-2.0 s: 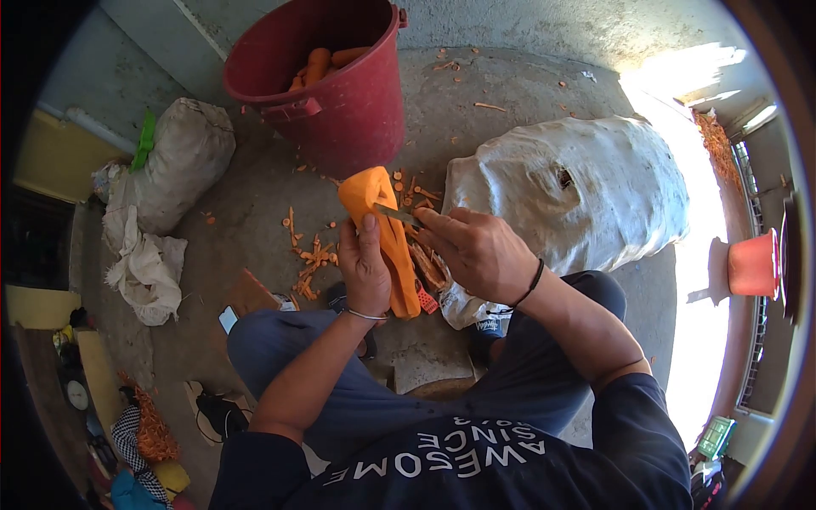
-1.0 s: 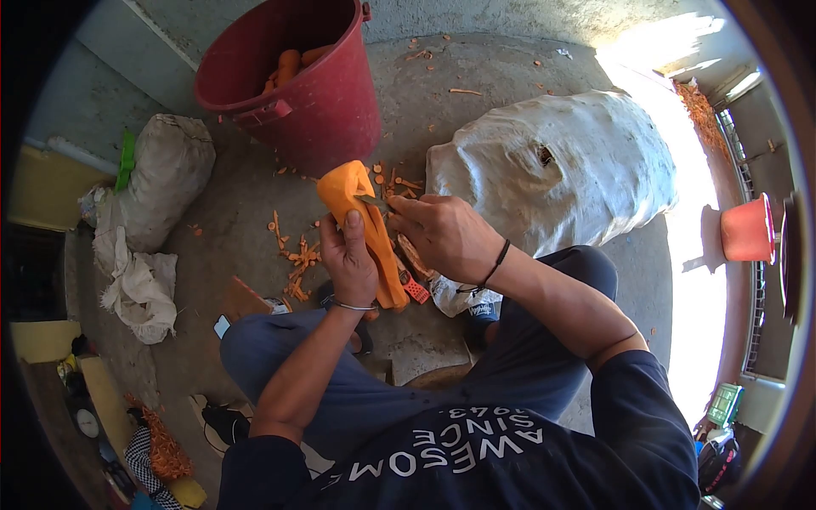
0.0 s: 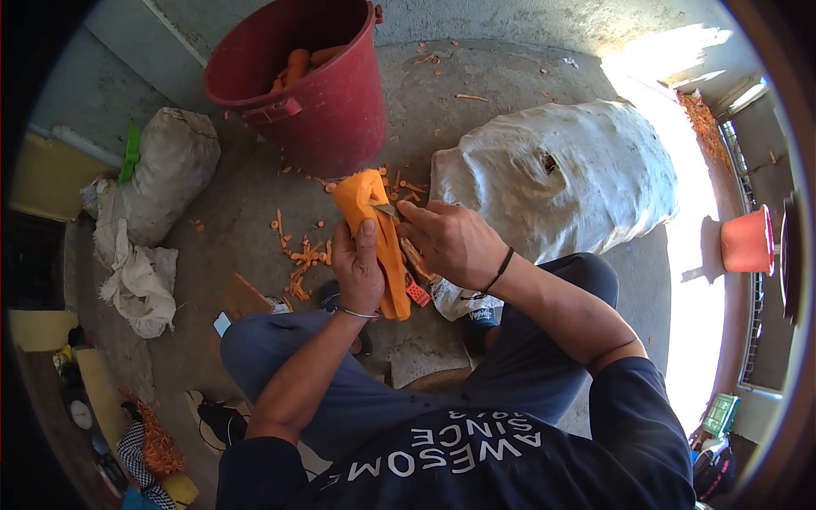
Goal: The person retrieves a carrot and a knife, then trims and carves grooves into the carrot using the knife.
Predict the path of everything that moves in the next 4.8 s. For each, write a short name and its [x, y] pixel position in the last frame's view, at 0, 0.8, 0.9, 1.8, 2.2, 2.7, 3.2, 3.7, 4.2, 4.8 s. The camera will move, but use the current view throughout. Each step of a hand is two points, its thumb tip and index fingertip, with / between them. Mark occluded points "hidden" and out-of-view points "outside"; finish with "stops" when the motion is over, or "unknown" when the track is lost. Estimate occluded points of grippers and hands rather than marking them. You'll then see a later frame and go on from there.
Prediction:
large peeled carrot: [381, 240] [384, 237] [386, 237] [365, 223] [388, 262] [393, 270] [393, 276] [396, 288] stops
knife with red handle: [403, 217] [407, 208] [408, 208] [444, 169] [453, 200] [458, 211] [454, 223] [453, 236] [456, 233] [457, 230]
left hand: [364, 222]/[373, 216] [370, 210]/[379, 208] [371, 209]/[375, 205] [351, 195]/[358, 189] [405, 233]/[410, 215] [411, 245]/[418, 225] [415, 255]/[423, 241] [421, 271]/[428, 253] [420, 267]/[427, 254] [416, 266]/[425, 245]
right hand: [407, 236]/[406, 209] [412, 228]/[410, 210] [410, 226]/[407, 210] [458, 185]/[450, 177] [466, 201]/[464, 197] [471, 210]/[473, 211] [477, 217]/[473, 220] [482, 231]/[471, 232] [483, 227]/[475, 228] [483, 225]/[477, 227]

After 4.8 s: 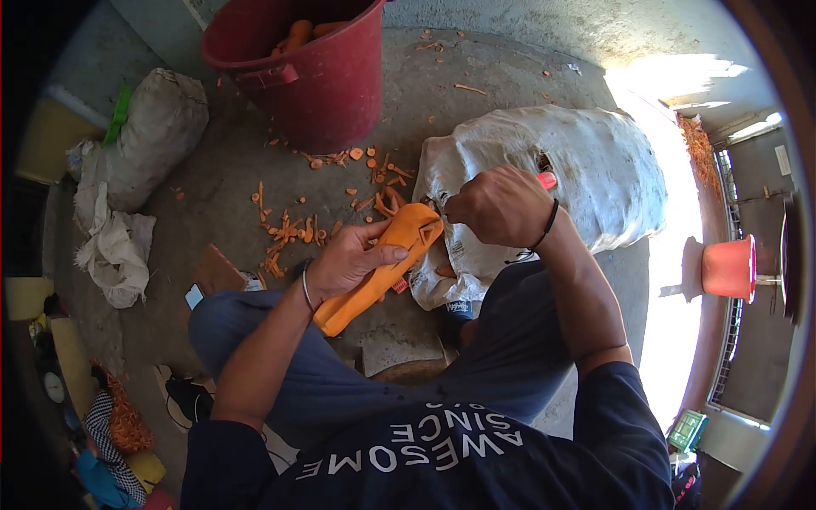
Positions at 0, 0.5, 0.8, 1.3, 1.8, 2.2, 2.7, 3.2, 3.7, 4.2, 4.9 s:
large peeled carrot: [380, 269] [379, 267] [381, 262] [375, 232] [373, 229] [372, 228] [375, 231] stops
knife with red handle: [449, 217] [449, 214] [458, 211] [458, 169] [435, 179] [432, 175] [432, 178] [429, 178] [430, 187] [432, 189] [424, 194]
left hand: [403, 250]/[413, 230] [401, 248]/[410, 227] [402, 245]/[418, 228] [382, 208]/[385, 177] [377, 204]/[378, 175] [376, 202]/[379, 174] [381, 203]/[383, 176] [378, 203]/[382, 178] [390, 211]/[388, 178] [387, 207]/[382, 176] [388, 206]/[383, 172]
right hand: [477, 214]/[471, 216] [476, 213]/[466, 215] [486, 210]/[477, 213] [463, 177]/[469, 179] [436, 190]/[444, 193] [432, 188]/[440, 190] [434, 186]/[442, 192] [429, 187]/[439, 196] [427, 193]/[440, 209] [431, 198]/[444, 211] [421, 209]/[424, 213]

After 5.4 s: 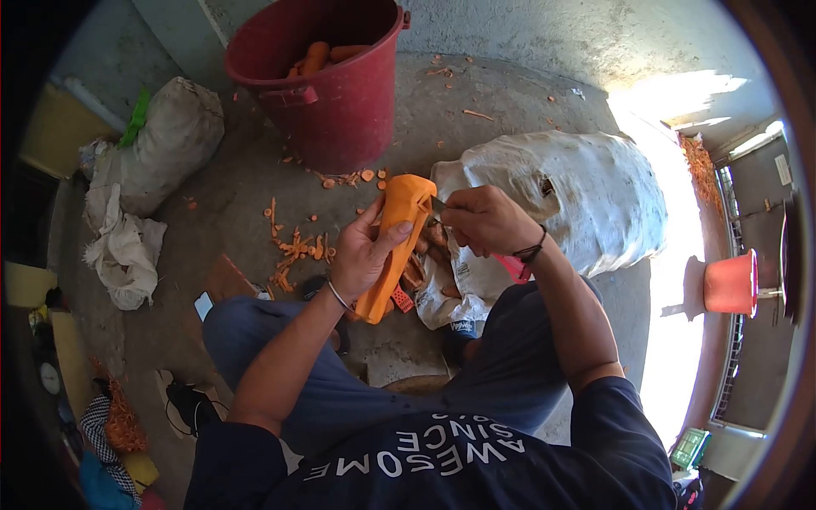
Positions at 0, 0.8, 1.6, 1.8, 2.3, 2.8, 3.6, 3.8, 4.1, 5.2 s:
large peeled carrot: [394, 247] [388, 246] [397, 246] [397, 245] [392, 251] [388, 250] [382, 236] [385, 235] [384, 236] [376, 236]
knife with red handle: [444, 209] [464, 176] [460, 172] [464, 168] [426, 209] [412, 246] [420, 208] [421, 208] [419, 211] [404, 226]
left hand: [405, 221]/[400, 192] [380, 211]/[405, 221] [392, 232]/[400, 203] [390, 229]/[400, 205] [365, 218]/[401, 223] [360, 215]/[400, 219] [356, 205]/[376, 196] [360, 204]/[380, 196] [361, 206]/[378, 194] [349, 203]/[366, 191]
right hand: [443, 216]/[453, 227] [460, 176]/[455, 184] [461, 176]/[456, 176] [462, 177]/[457, 169] [432, 216]/[432, 197] [422, 256]/[422, 244] [426, 215]/[427, 218] [423, 216]/[424, 221] [419, 217]/[423, 222] [406, 231]/[411, 238]

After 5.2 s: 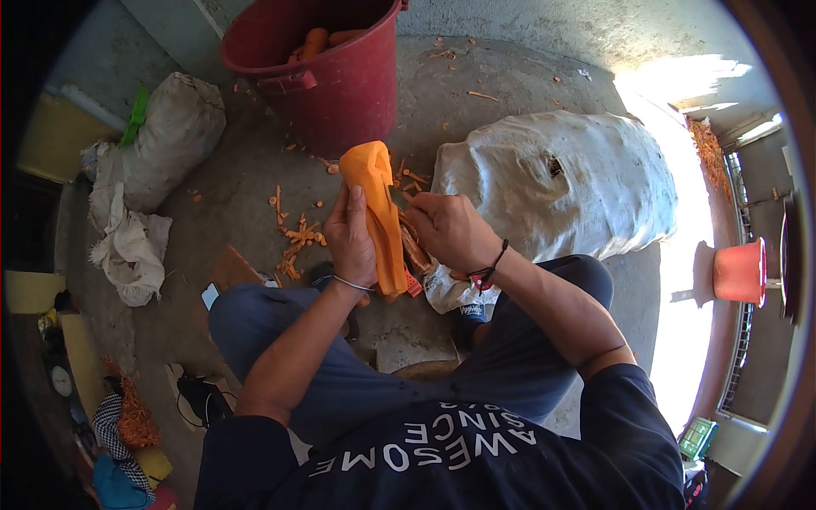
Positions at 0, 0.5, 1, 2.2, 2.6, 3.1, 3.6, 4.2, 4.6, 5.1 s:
large peeled carrot: [380, 219] [379, 219] [361, 195] [357, 195] [338, 187] [356, 189] [364, 196] [358, 195] [357, 195] [349, 198]
knife with red handle: [408, 208] [402, 207] [394, 221] [415, 212] [428, 210] [382, 221] stops
left hand: [350, 186]/[368, 173] [345, 184]/[367, 175] [327, 168]/[349, 155] [296, 155]/[316, 150] [268, 155]/[284, 145] [291, 163]/[305, 152] [300, 166]/[315, 153] [296, 167]/[312, 155] [298, 165]/[314, 156] [287, 166]/[302, 156]
right hand: [411, 212]/[416, 220] [404, 213]/[413, 220] [396, 230]/[404, 235] [422, 225]/[431, 218] [436, 214]/[441, 208] [377, 236]/[390, 227] [375, 235]/[390, 229] stops

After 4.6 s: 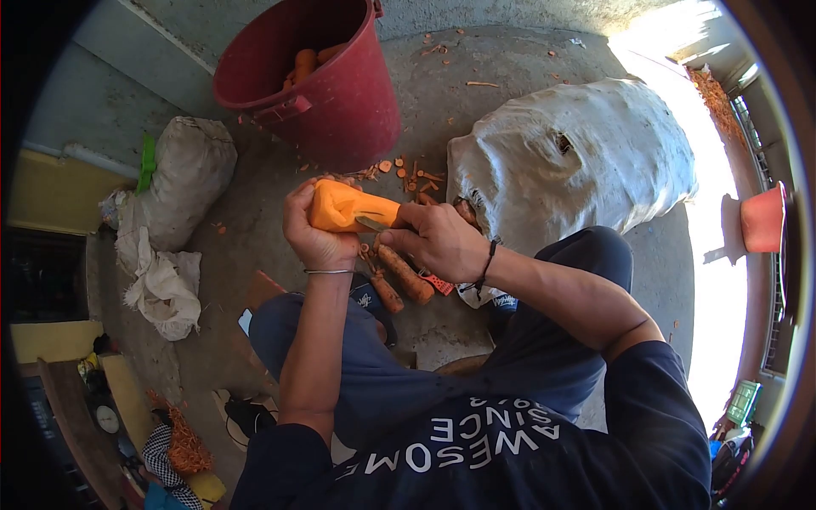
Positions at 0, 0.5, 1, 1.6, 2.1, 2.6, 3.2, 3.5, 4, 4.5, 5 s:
large peeled carrot: [362, 208] [356, 212] [353, 213] [347, 212] [359, 215] [342, 204] [394, 246] [398, 245] [401, 233] [391, 236] [385, 240]
knife with red handle: [386, 229] [389, 231] [390, 231] [397, 226] [406, 230] [407, 226] [420, 224] [421, 227] [424, 227] [421, 217] [432, 209]
left hand: [301, 190]/[315, 178] [291, 192]/[304, 179] [289, 193]/[302, 181] [278, 192]/[292, 182] [305, 180]/[308, 181] [332, 182]/[326, 180] [344, 181]/[350, 183] [345, 186]/[353, 188] [349, 187]/[357, 189] [334, 183]/[346, 182] [335, 182]/[353, 181]
right hand: [384, 239]/[402, 237] [387, 240]/[402, 241] [387, 239]/[404, 238] [390, 230]/[410, 230] [399, 232]/[415, 234] [401, 221]/[416, 240] [404, 242]/[410, 212] [414, 237]/[415, 222] [425, 232]/[434, 228] [415, 229]/[422, 223] [420, 227]/[413, 221]

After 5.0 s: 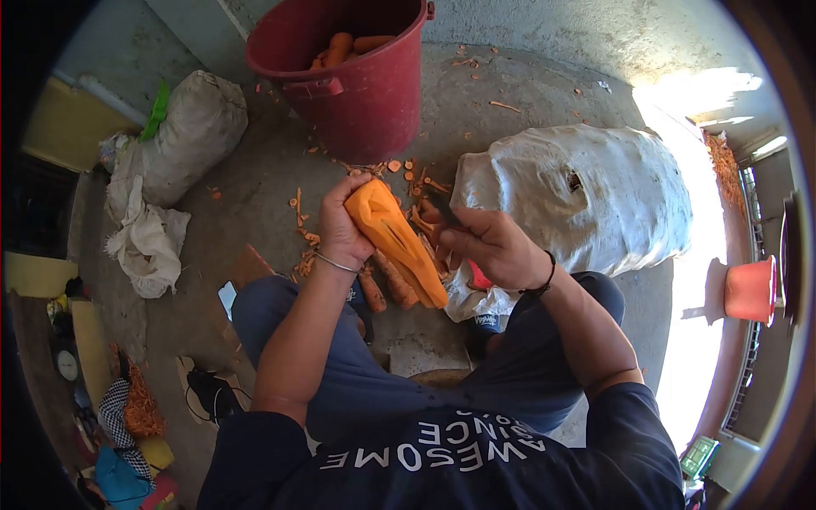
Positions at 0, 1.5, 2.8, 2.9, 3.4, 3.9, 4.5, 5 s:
large peeled carrot: [396, 242] [399, 236] [401, 249] [401, 250] [393, 227] [391, 210] stops
knife with red handle: [454, 223] [425, 232] [427, 248] [428, 248] [435, 234] [431, 239] [419, 240] [419, 240]
left hand: [359, 174]/[377, 177] [357, 171]/[371, 174] [374, 182]/[385, 185] [377, 183]/[387, 186] [366, 172]/[372, 174] [341, 170]/[353, 166] [337, 173]/[351, 169] [342, 178]/[353, 171]
right hand: [441, 238]/[432, 231] [436, 251]/[432, 236] [431, 267]/[434, 256] [432, 267]/[434, 255] [443, 255]/[443, 240] [432, 261]/[429, 227] [434, 267]/[427, 226] [427, 270]/[424, 235]

